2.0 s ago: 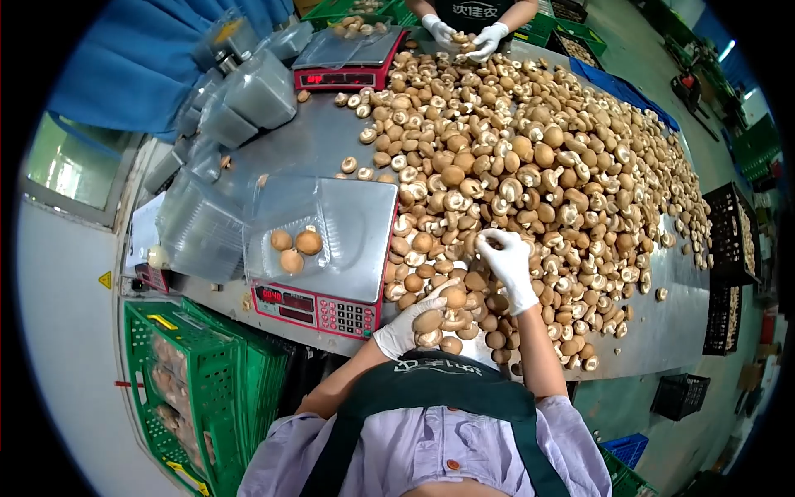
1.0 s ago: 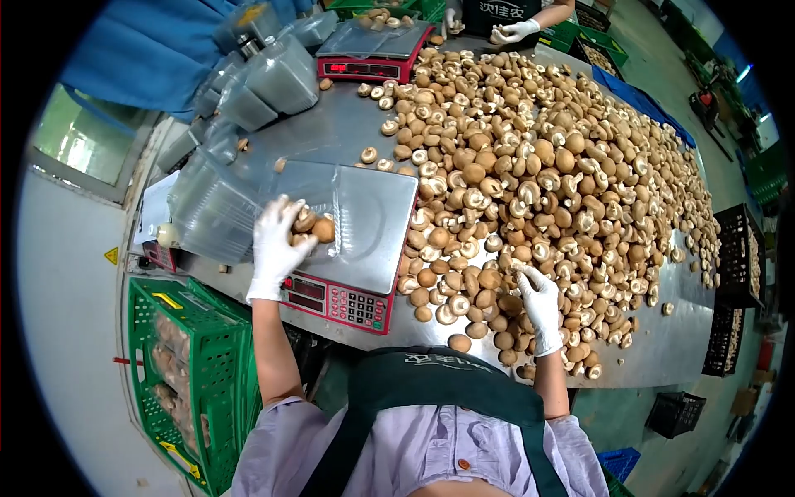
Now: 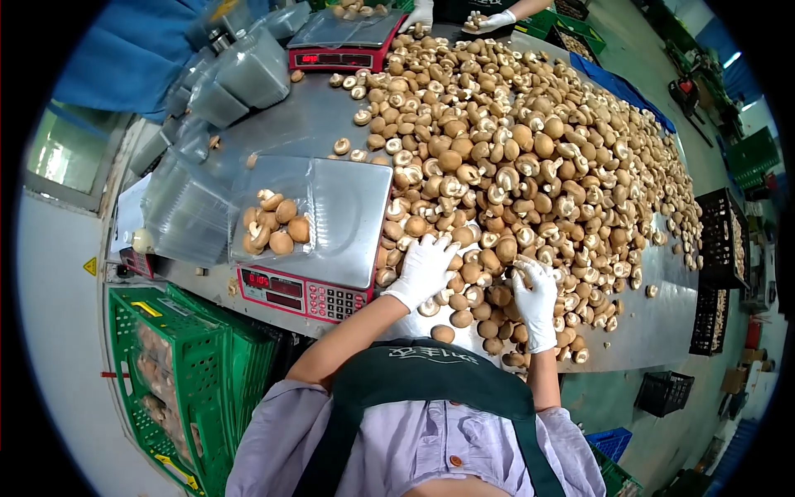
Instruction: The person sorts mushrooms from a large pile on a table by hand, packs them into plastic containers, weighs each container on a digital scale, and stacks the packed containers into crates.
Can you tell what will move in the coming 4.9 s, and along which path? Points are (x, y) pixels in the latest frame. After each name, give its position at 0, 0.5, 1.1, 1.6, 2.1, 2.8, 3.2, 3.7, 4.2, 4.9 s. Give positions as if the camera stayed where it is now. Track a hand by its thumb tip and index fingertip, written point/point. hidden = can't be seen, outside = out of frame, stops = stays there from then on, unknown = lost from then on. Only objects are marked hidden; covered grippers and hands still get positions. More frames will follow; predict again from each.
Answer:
handful of brown mushrooms: hidden hidden (451, 272) (441, 300) (444, 308) (433, 301) (434, 293) (434, 293) (383, 240) (273, 225)
left hand: (449, 273)/(456, 243) (461, 249)/(468, 236) (444, 253)/(469, 255) (448, 294)/(460, 278) (453, 296)/(470, 295) (437, 275)/(458, 281) (425, 251)/(466, 260) (426, 256)/(460, 256) (349, 223)/(371, 216) (241, 225)/(234, 212)
right hand: (516, 273)/(519, 264) (529, 274)/(535, 260) (514, 275)/(521, 255) (486, 227)/(501, 232) (494, 277)/(503, 263) (511, 223)/(526, 203) (507, 233)/(520, 215) (492, 275)/(496, 261) stops

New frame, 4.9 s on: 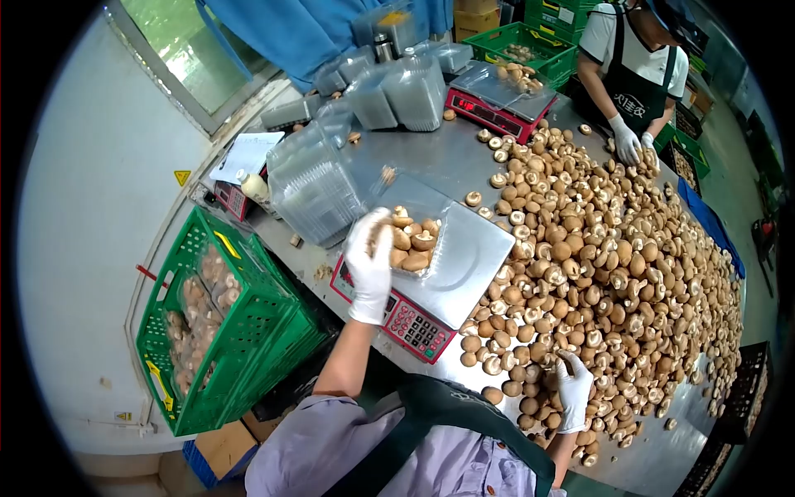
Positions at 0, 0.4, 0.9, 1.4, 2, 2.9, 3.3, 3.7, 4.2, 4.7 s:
small brown mushroom: hidden hidden hidden hidden hidden (594, 455) outside hidden hidden hidden
left hand: (385, 229)/(384, 215) (522, 355)/(527, 341) (524, 355)/(538, 319) (525, 357)/(539, 320) (525, 358)/(537, 320) (521, 356)/(541, 322) (521, 356)/(540, 322) (522, 357)/(540, 322) (516, 358)/(532, 335) (543, 383)/(559, 372)
right hand: (559, 362)/(563, 353) (558, 358)/(564, 349) (540, 358)/(556, 339) (710, 395)/(729, 393) (577, 301)/(578, 297) (586, 457)/(595, 455) outside (601, 437)/(606, 433) (570, 408)/(581, 400) (581, 401)/(586, 389)

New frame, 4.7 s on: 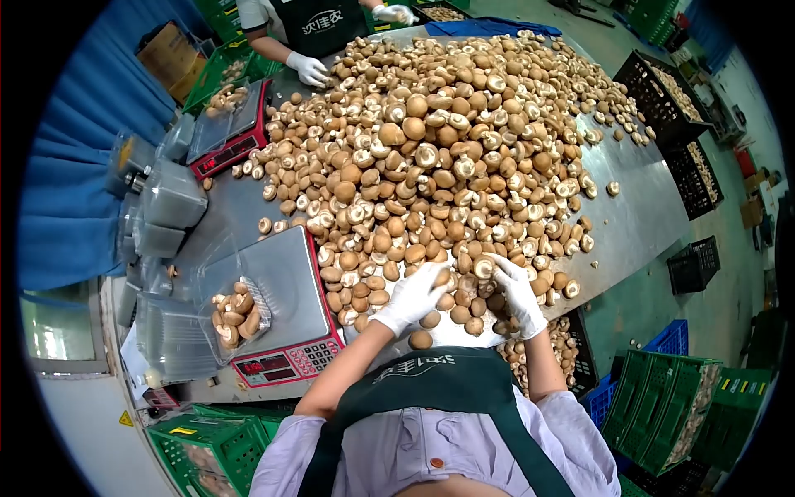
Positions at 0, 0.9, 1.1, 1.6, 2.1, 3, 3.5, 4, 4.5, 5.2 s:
handful of brown mushrooms: (441, 277) (384, 309) (390, 308) (390, 305) (371, 298) (347, 268) (348, 252) (350, 301) (293, 314) (200, 335)
left hand: (443, 293)/(445, 271) (368, 280)/(385, 286) (376, 287)/(397, 285) (377, 282)/(401, 278) (351, 279)/(373, 278) (353, 274)/(342, 252) (357, 252)/(343, 238) (344, 308)/(353, 284) (281, 305)/(295, 289) (193, 327)/(181, 316)
right hand: (491, 270)/(486, 256) (447, 253)/(446, 250) (442, 260)/(444, 249) (417, 268)/(418, 254) (389, 246)/(392, 234) (369, 241)/(375, 236) (347, 204)/(337, 186) (455, 82)/(456, 71) (307, 319)/(291, 292) (308, 308)/(306, 295)

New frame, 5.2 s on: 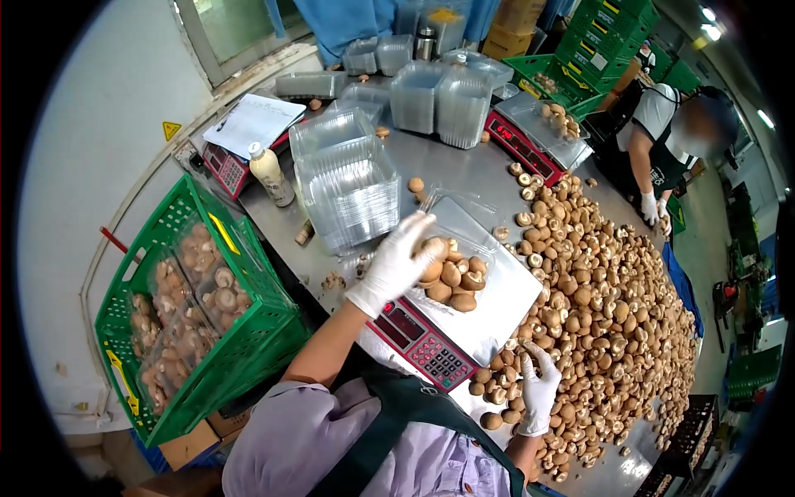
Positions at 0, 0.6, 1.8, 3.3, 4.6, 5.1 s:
left hand: (439, 248)/(430, 217) (436, 270)/(429, 233) (413, 266)/(416, 233) (448, 278)/(460, 251) (513, 418)/(535, 401) (512, 402)/(526, 381)
right hand: (523, 356)/(527, 345) (514, 342)/(515, 332) (511, 248)/(514, 234) (554, 428)/(562, 417) (599, 423)/(604, 418) (615, 392)/(630, 390)

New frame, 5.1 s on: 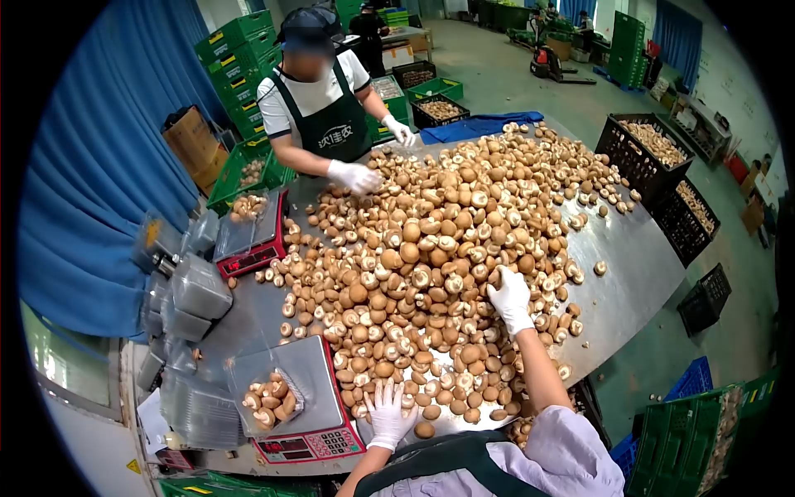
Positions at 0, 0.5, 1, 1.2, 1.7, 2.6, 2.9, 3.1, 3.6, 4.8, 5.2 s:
brown mushroom: (494, 277) (630, 355) (627, 307) (606, 238) hidden hidden hidden hidden hidden hidden hidden
brown mushroom: hidden hidden hidden hidden hidden hidden hidden hidden (527, 263) (379, 377) (295, 395)
left hand: (415, 406)/(401, 385) (413, 405)/(401, 385) (415, 405)/(401, 384) (413, 403)/(400, 385) (413, 404)/(400, 387) (412, 404)/(400, 386) (412, 404)/(400, 386) (413, 404)/(400, 386) (413, 404)/(399, 386) (409, 407)/(396, 388) (368, 426)/(367, 417)
right hand: (490, 286)/(500, 266) (626, 355)/(638, 347) (622, 309)/(630, 296) (599, 246)/(603, 232) (515, 312)/(518, 301) (624, 357)/(632, 353) (624, 345)/(631, 339) (596, 318)/(598, 311) (522, 273)/(531, 255) (360, 395)/(351, 387) (274, 427)/(259, 408)

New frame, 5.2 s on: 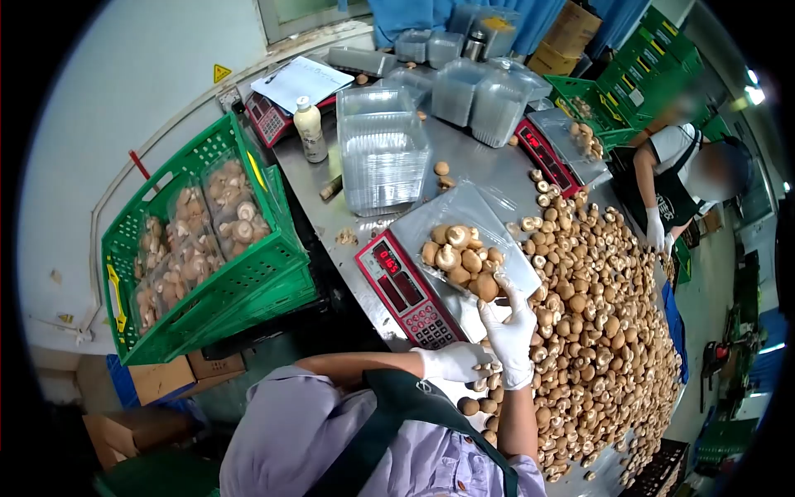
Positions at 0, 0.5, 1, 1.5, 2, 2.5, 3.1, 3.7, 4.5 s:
clear plastic clamshell container: (463, 262) (466, 256) (467, 264) (466, 262) (473, 265) (455, 301) (411, 251) (101, 242) (158, 233)
left hand: (486, 375)/(489, 367) (390, 218)/(400, 212) (456, 167)/(460, 170) (416, 260)/(416, 244) (423, 258)/(425, 251) (430, 250)/(439, 236) (377, 242)/(389, 223) (87, 241)/(88, 241) (184, 218)/(173, 213)
right hand: (482, 303)/(498, 278) (434, 253)/(434, 227) (545, 258)/(549, 248) (493, 308)/(494, 304) (490, 309)/(491, 309) (513, 313)/(516, 302) (403, 321)/(406, 318) (397, 309)/(392, 306) (386, 295)/(380, 293)

